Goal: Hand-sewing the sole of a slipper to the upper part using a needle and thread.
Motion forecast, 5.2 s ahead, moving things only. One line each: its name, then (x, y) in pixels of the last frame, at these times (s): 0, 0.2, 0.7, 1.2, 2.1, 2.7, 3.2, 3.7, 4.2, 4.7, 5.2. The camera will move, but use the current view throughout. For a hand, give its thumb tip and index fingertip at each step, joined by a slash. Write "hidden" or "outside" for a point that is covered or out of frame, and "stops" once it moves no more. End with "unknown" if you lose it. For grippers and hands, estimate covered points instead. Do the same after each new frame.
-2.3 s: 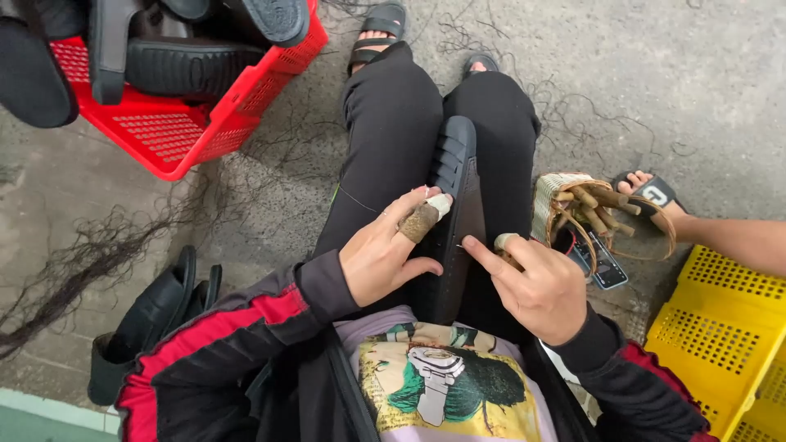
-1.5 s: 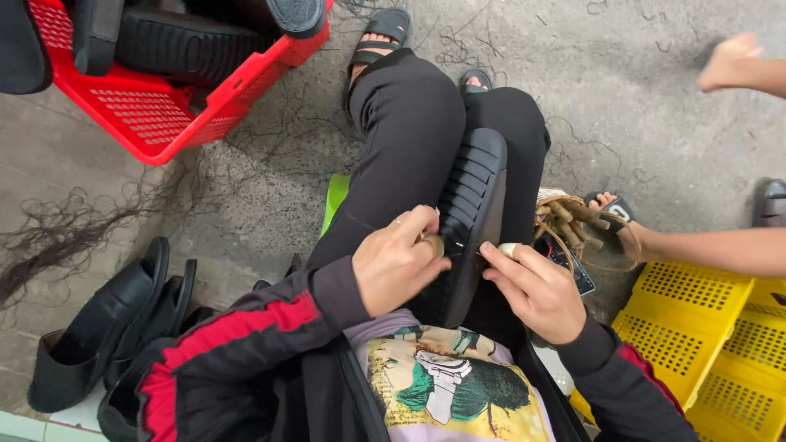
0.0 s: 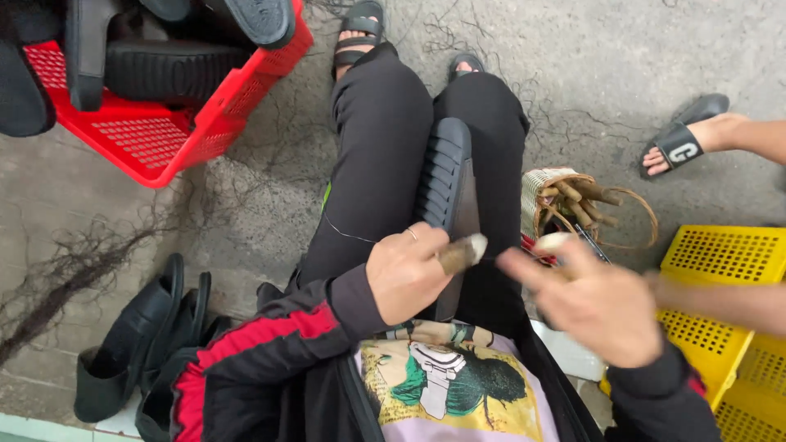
wooden-handled needle awl: (547, 260) (514, 259) (547, 247) (500, 276) (493, 251) (485, 247) (550, 249) (504, 244) (479, 244) (544, 249) (631, 272)
black sewing thread: (350, 236) (364, 235) (485, 246) (448, 195) (359, 203) (433, 234) (413, 233) (350, 205) (422, 232) (470, 243) (467, 242)
left hand: (453, 257)/(480, 237) (451, 278)/(464, 269) (457, 273)/(424, 241) (419, 83)/(440, 147) (449, 261)/(439, 206) (436, 252)/(432, 222) (391, 220)/(384, 173) (450, 267)/(439, 194) (440, 279)/(419, 259) (453, 262)/(455, 226) (445, 263)/(436, 269)
right hand: (552, 276)/(510, 249) (505, 268)/(495, 251) (531, 256)/(533, 206) (481, 265)/(476, 249) (483, 255)/(459, 233) (472, 257)/(464, 235) (550, 262)/(539, 238) (496, 244)/(464, 221) (463, 247)/(464, 229) (539, 266)/(502, 229) (597, 273)/(634, 273)

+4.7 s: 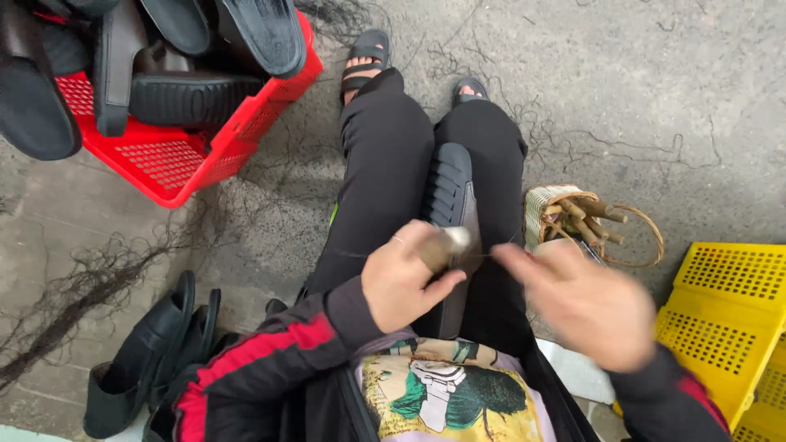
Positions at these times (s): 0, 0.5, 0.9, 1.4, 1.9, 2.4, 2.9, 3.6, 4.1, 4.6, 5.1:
black and brown slipper: (450, 227) (453, 225) (459, 230) (457, 234) (452, 233) (451, 231) (459, 225) (468, 232) stops
wooden-handled needle awl: (547, 263) (634, 287) (519, 294) (511, 257) (500, 253) (489, 256) (526, 269) (518, 287) (519, 246) (492, 241) (498, 240)
black sewing thread: (473, 255) (470, 255) (365, 237) (419, 207) (356, 205) (336, 243) (362, 231) (476, 258) (430, 208) (374, 204) (350, 234)
left hand: (456, 275)/(458, 239) (448, 275)/(439, 281) (449, 264)/(450, 274) (359, 122)/(353, 95) (450, 263)/(438, 209) (436, 259)/(442, 252) (455, 265)/(476, 255) (450, 244)/(456, 254) (371, 125)/(371, 86) (470, 255)/(453, 200) (441, 253)/(436, 225)
right hand: (542, 279)/(504, 242) (600, 288)/(636, 288) (498, 289)/(484, 276) (503, 262)/(479, 239) (497, 261)/(465, 238) (465, 260)/(471, 235) (521, 294)/(500, 271) (495, 279)/(483, 267) (509, 247)/(477, 224) (478, 237)/(465, 222) (485, 249)/(472, 225)

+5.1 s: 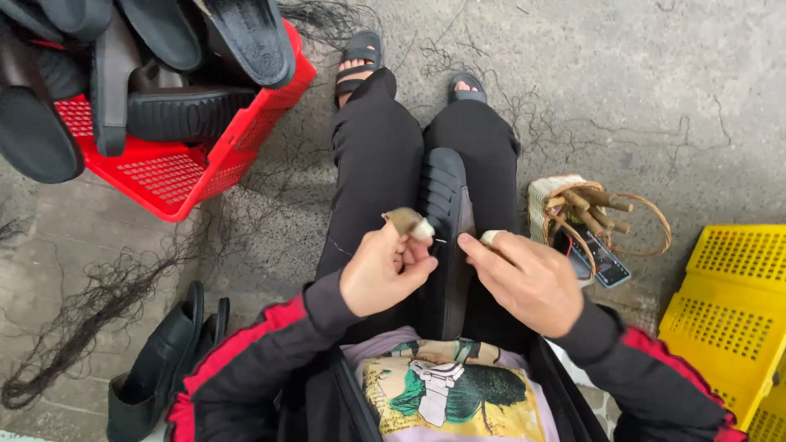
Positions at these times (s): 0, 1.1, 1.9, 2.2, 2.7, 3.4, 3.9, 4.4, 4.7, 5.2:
wooden-handled needle awl: (484, 248) (659, 269) (503, 252) (509, 245) (477, 244) (530, 261) (547, 251) (505, 263) (507, 242) (473, 237)
black sewing thread: (340, 248) (476, 247) (418, 220) (424, 206) (423, 235) (366, 229) (476, 239) (435, 195) (417, 218) (357, 194)
left hand: (431, 262)/(425, 234) (467, 290)/(438, 278) (337, 121)/(324, 118) (450, 262)/(438, 213) (449, 261)/(416, 243) (454, 262)/(474, 249) (448, 274)/(417, 224) (410, 74)/(437, 127) (384, 155)/(382, 139) (453, 251)/(430, 199)
right hand: (472, 257)/(457, 235) (699, 237)/(682, 244) (495, 258)/(470, 236) (501, 248)/(467, 230) (473, 244)/(465, 229) (530, 287)/(493, 262) (531, 269)/(544, 274) (482, 256)/(468, 251) (502, 240)/(464, 225) (465, 237)/(460, 228)

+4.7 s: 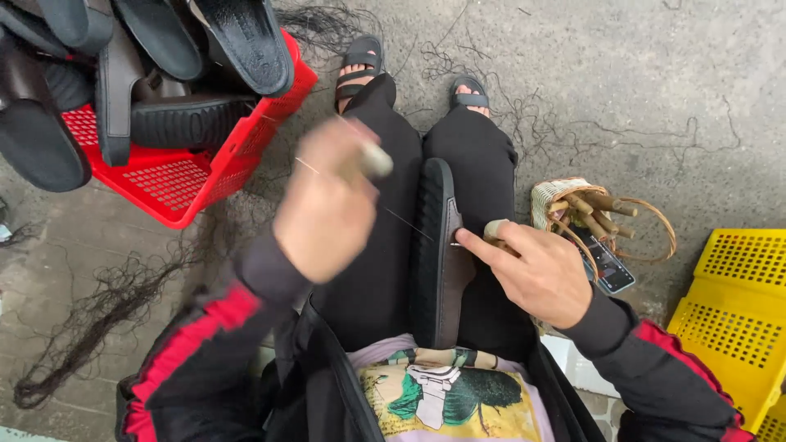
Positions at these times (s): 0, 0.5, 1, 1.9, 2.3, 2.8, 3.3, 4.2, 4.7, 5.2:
wooden-handled needle awl: (497, 246) (464, 240) (489, 242) (490, 256) (510, 271) (498, 235) (466, 235) (511, 245) (500, 240) (503, 249)
black sewing thread: (405, 222) (346, 199) (431, 238) (426, 238) (436, 210) (346, 185) (338, 213) (351, 221) (430, 229) (425, 189)
left hand: (370, 160)/(367, 144) (443, 255)/(419, 203) (425, 255)/(416, 225) (446, 272)/(407, 224) (431, 104)/(433, 185) (434, 244)/(420, 197) (447, 259)/(417, 205) (454, 245)/(444, 248) (453, 264)/(396, 237) (398, 69)/(432, 112)
right hand: (492, 243)/(453, 229) (456, 240)/(450, 231) (476, 248)/(453, 226) (471, 274)/(464, 218) (481, 269)/(469, 265) (489, 244)/(452, 226) (459, 234)/(443, 221) (503, 257)/(484, 242) (467, 276)/(463, 207) (471, 246)/(462, 242)

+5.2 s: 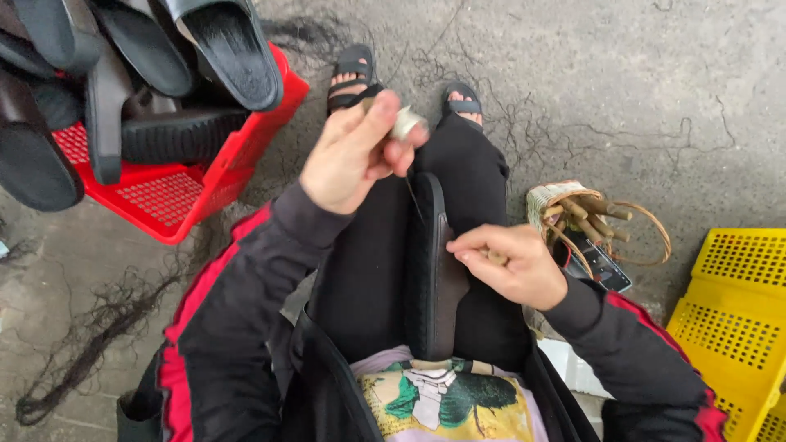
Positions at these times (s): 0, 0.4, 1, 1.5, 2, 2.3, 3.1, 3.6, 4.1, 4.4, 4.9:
wooden-handled needle awl: (494, 257) (488, 231) (473, 236) (541, 232) (571, 239) (480, 236) (485, 259) (491, 255) (488, 250) (484, 247) (507, 240)
black sewing thread: (415, 200) (405, 193) (415, 229) (462, 236) (346, 227) (344, 226) (345, 221) (344, 225) (351, 226) (349, 227) (455, 246)
left hand: (385, 87)/(420, 127) (428, 252)/(413, 203) (429, 280)/(417, 262) (438, 250)/(453, 211) (437, 259)/(429, 256) (436, 254)/(427, 244) (444, 246)/(438, 234) (438, 240)/(436, 233) (456, 250)/(446, 243) (449, 257)/(437, 247) (439, 258)/(383, 252)
right hand: (464, 255)/(454, 251) (484, 237)/(447, 221) (460, 240)/(452, 218) (538, 236)/(496, 221) (563, 242)/(547, 231) (470, 242)/(458, 227) (451, 260)/(459, 245) (469, 241)/(463, 253) (459, 239)/(458, 241) (467, 249)/(461, 236) (484, 253)/(481, 260)

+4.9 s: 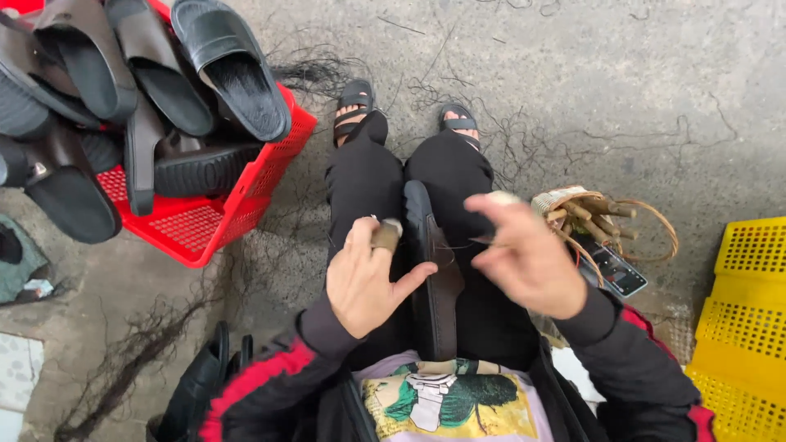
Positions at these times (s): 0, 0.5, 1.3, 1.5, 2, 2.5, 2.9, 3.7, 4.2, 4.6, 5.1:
wooden-handled needle awl: (501, 242) (483, 263) (454, 238) (453, 242) (488, 237) (491, 266) (474, 273) (481, 256) (481, 230) (477, 237) (463, 235)
black sewing thread: (452, 250) (405, 210) (327, 231) (401, 239) (421, 232) (349, 237) (351, 240) (401, 203) (343, 195) (332, 199) (413, 236)
left hand: (438, 263)/(385, 260) (364, 108)/(406, 135) (433, 265)/(411, 213) (429, 266)/(388, 245) (417, 246)/(413, 224) (436, 269)/(428, 269) (438, 273)/(426, 272) (339, 92)/(370, 127) (437, 262)/(416, 217) (435, 268)/(415, 226) (405, 268)/(419, 255)
right hand: (480, 255)/(478, 262) (454, 256)/(443, 251) (453, 241)/(427, 228) (453, 245)/(440, 233) (480, 250)/(440, 232) (484, 272)/(487, 292) (473, 275)/(465, 286) (457, 249)/(445, 251) (482, 234)/(440, 225) (478, 242)/(441, 231) (455, 241)/(439, 221)

